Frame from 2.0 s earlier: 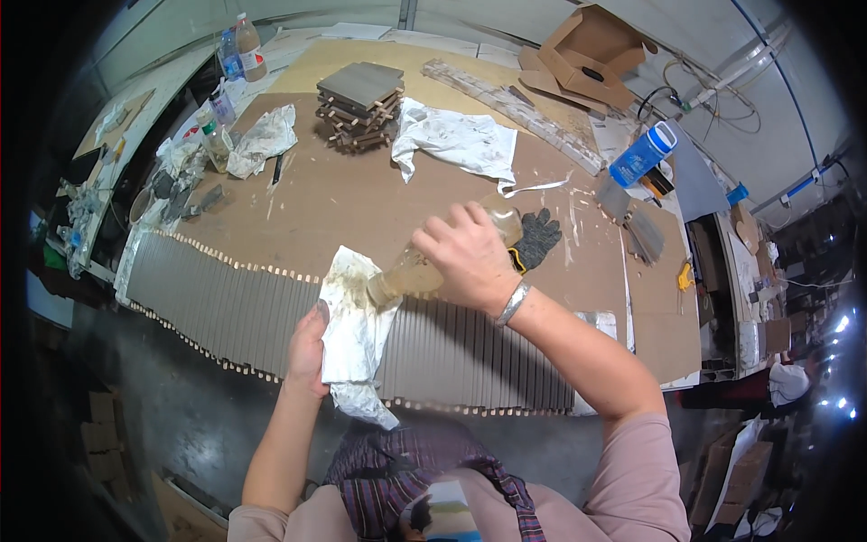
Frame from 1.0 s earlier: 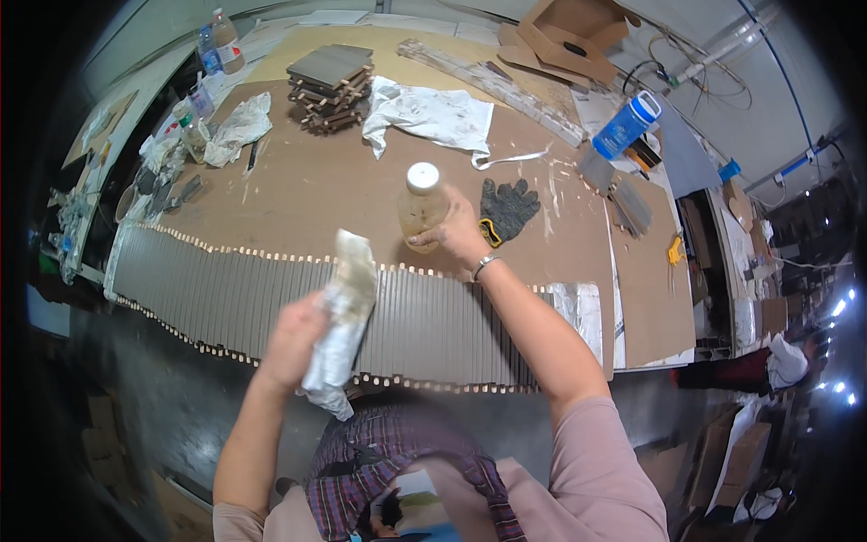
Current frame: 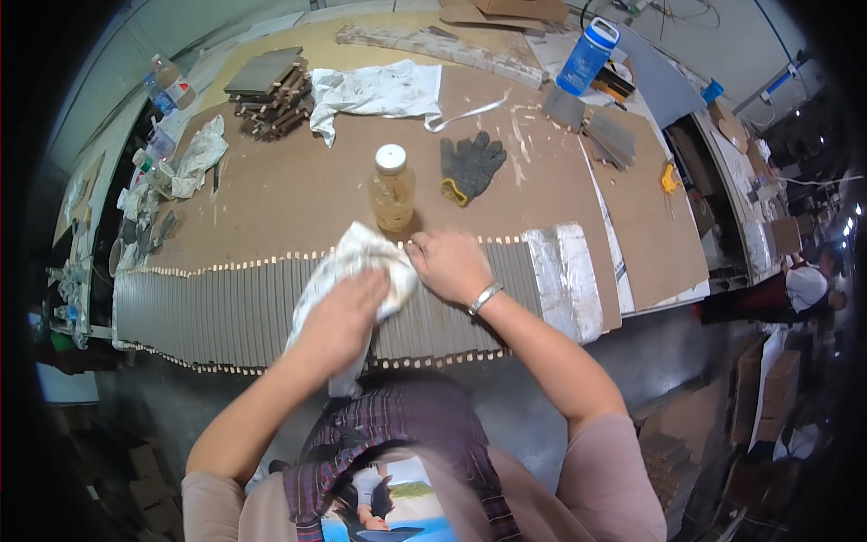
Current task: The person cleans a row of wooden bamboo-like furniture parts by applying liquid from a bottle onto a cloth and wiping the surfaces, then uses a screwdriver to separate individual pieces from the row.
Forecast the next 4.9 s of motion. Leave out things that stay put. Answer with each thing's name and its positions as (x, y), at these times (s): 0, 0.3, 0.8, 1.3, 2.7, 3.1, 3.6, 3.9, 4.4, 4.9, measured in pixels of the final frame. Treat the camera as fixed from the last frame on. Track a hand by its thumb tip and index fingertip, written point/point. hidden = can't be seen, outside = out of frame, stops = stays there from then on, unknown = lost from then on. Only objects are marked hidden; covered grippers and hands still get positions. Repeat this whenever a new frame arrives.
stained white wiping cloth: (352, 285) (344, 285) (344, 314) (317, 373) (321, 392) (312, 346) (315, 304) (311, 339) (310, 335) (320, 312)
white-capped bottle of yellowish liquid: (393, 191) (393, 191) (393, 191) (393, 191) (393, 191) (393, 191) (362, 154) stops
left hand: (366, 326)/(386, 293) (349, 299)/(368, 265) (366, 355)/(382, 316) (289, 345)/(304, 329) (288, 388)/(309, 365) (314, 371)/(338, 345) (334, 333)/(351, 295) (341, 376)/(355, 338) (330, 358)/(344, 318) (367, 321)/(380, 279)
right hand: (412, 249)/(423, 250) (410, 251)/(422, 252) (414, 249)/(429, 251) (414, 251)/(426, 253) (401, 249)/(411, 245) (397, 215)/(415, 185) (349, 169)/(368, 130) (372, 189)/(383, 166) (351, 244)/(365, 254) (350, 244)/(361, 253)

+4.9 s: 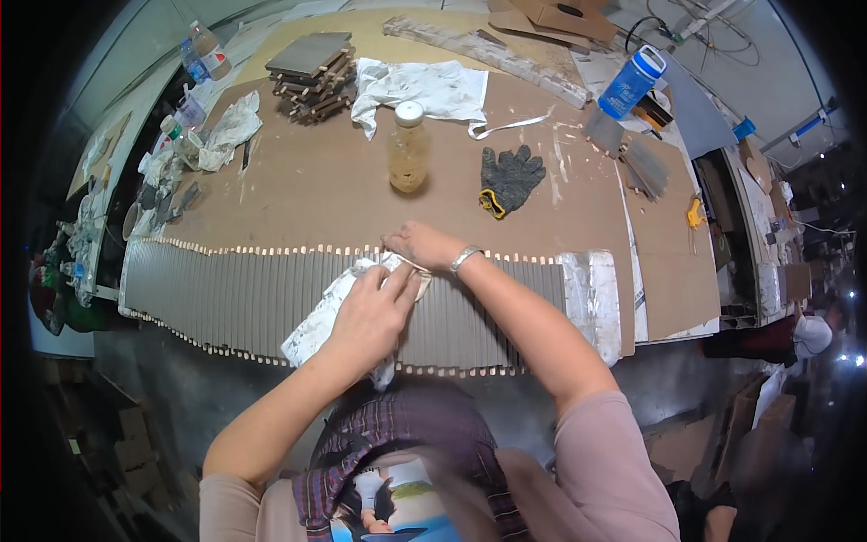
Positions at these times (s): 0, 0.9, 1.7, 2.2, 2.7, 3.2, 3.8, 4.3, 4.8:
stained white wiping cloth: (349, 309) (352, 361) (372, 299) (381, 317) (384, 324) (424, 311) (428, 314) (373, 324) (273, 293)
left hand: (396, 324)/(416, 284) (383, 365)/(399, 330) (366, 330)/(384, 302) (402, 337)/(420, 308) (404, 338)/(419, 309) (445, 327)/(464, 297) (432, 317)/(455, 292) (385, 331)/(419, 303) (250, 248)/(271, 210)
right hand: (385, 242)/(393, 252) (390, 240)/(397, 247) (383, 241)/(395, 249) (386, 238)/(400, 246) (389, 236)/(397, 248) (436, 241)/(446, 251) (437, 244)/(442, 249) (436, 242)/(444, 243) (443, 239)/(447, 236)

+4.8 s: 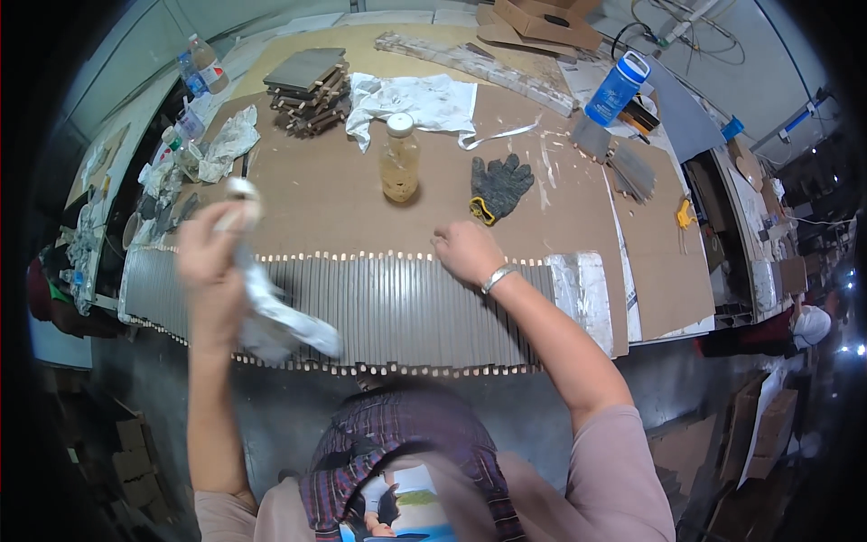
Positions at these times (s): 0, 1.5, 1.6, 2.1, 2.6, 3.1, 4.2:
stained white wiping cloth: (268, 298) (301, 341) (301, 334) (272, 320) (173, 321) (206, 344) (256, 317)
left hand: (245, 255)/(266, 218) (333, 364)/(351, 340) (337, 356)/(352, 331) (300, 325)/(311, 301) (203, 298)/(216, 290) (231, 345)/(234, 319) (294, 336)/(319, 313)
right hand: (431, 245)/(435, 242) (345, 263)/(357, 262) (348, 264)/(361, 266) stops

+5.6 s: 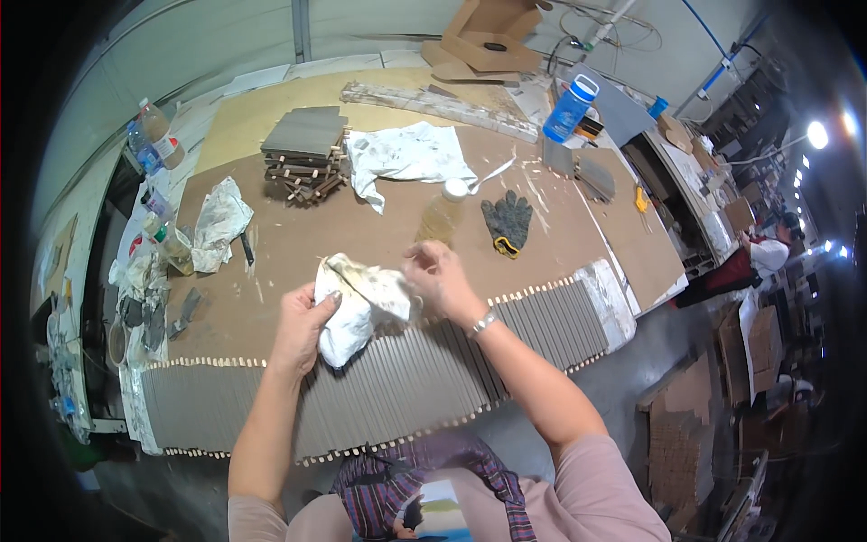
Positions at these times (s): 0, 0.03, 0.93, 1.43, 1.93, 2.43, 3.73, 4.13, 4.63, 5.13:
stained white wiping cloth: (356, 304) (353, 306) (372, 297) (322, 330) (369, 295) (359, 292) (294, 336) (351, 324) (359, 336) (364, 336)
white-capped bottle of yellowish liquid: (443, 217) (443, 217) (443, 217) (443, 217) (443, 217) (443, 217) (443, 217) (424, 214) (396, 252) (406, 242)
left hand: (342, 293)/(349, 287) (342, 294)/(349, 289) (312, 297)/(301, 300) (291, 289)/(306, 289) (346, 325)/(338, 292) (303, 313)/(316, 297) (279, 319)/(286, 289) (318, 312)/(323, 286) (331, 314)/(324, 272) (331, 314)/(332, 279)
right hand: (403, 271)/(407, 261) (395, 278)/(398, 266) (398, 278)/(389, 254) (363, 334)/(348, 305) (388, 268)/(377, 271) (436, 200)/(441, 188) (459, 235)/(475, 206) (408, 236)/(428, 192) (394, 264)/(373, 238) (397, 256)/(377, 237)

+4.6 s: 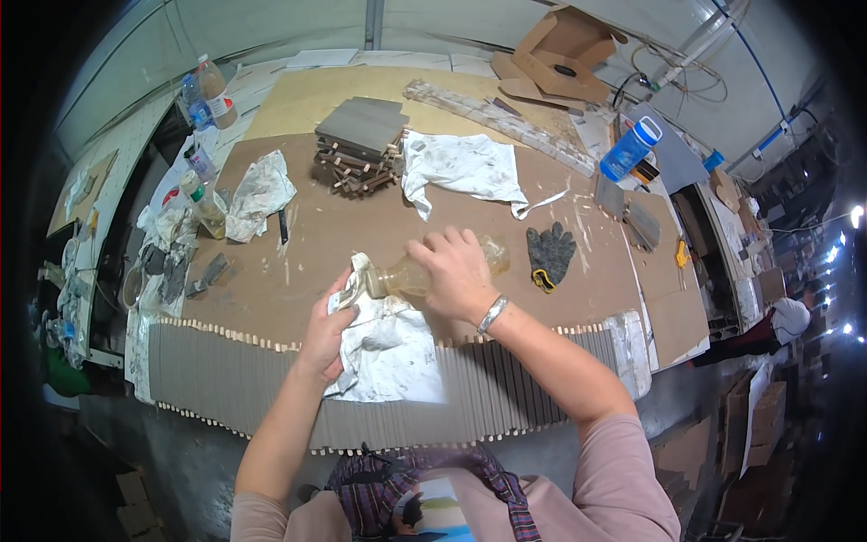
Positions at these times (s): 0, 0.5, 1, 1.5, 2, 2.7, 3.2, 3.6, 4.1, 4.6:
stained white wiping cloth: (381, 341) (385, 342) (334, 336) (370, 380) (397, 358) hidden hidden (422, 342) (349, 343) (398, 377)
white-capped bottle of yellowish liquid: (436, 268) (448, 260) (445, 249) (445, 261) stops
left hand: (357, 314)/(358, 270) (357, 314)/(366, 278) (329, 339)/(334, 287) (392, 418)/(430, 405) (414, 393)/(447, 374) (424, 363)/(455, 364) (468, 390)/(490, 368) (414, 377)/(441, 364) (367, 363)/(391, 344) (394, 418)/(436, 410)
right hand: (431, 278)/(415, 247) (435, 271)/(419, 248) (431, 269)/(444, 225) (487, 314)/(501, 284) (494, 345)/(507, 324) (484, 308)/(497, 298) (486, 305)/(497, 295) (491, 324)/(505, 312) (505, 343)/(520, 329) (513, 345)/(526, 328)

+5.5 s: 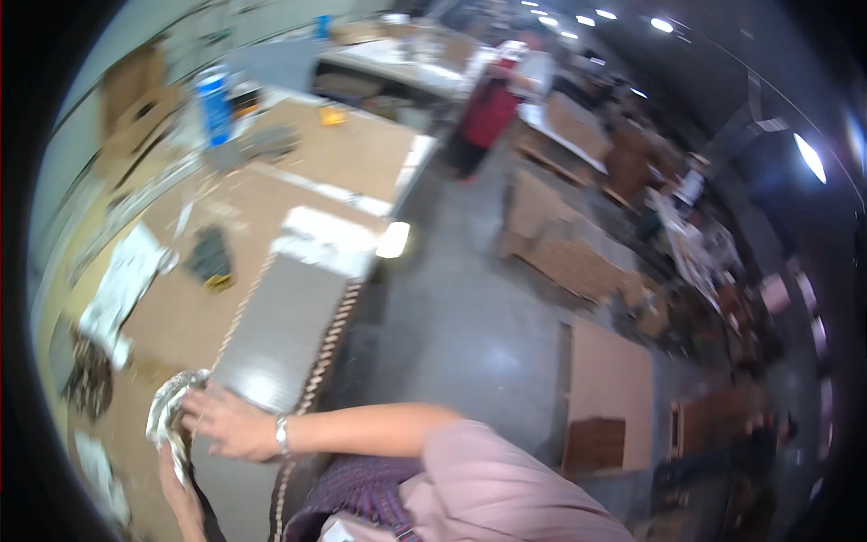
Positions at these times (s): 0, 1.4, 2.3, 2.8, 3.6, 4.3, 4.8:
stained white wiping cloth: (173, 413) (184, 541) (175, 494) (162, 457) (159, 504) (164, 533) outside
left hand: (177, 448)/(186, 432) outside/(196, 532) (195, 541)/(188, 528) (164, 531)/(168, 525) unknown
right hand: (216, 449)/(187, 416) (233, 443)/(204, 419) (156, 468)/(158, 470) (144, 428)/(147, 433) (132, 403)/(128, 403) (116, 415)/(119, 413) (169, 485)/(165, 484)

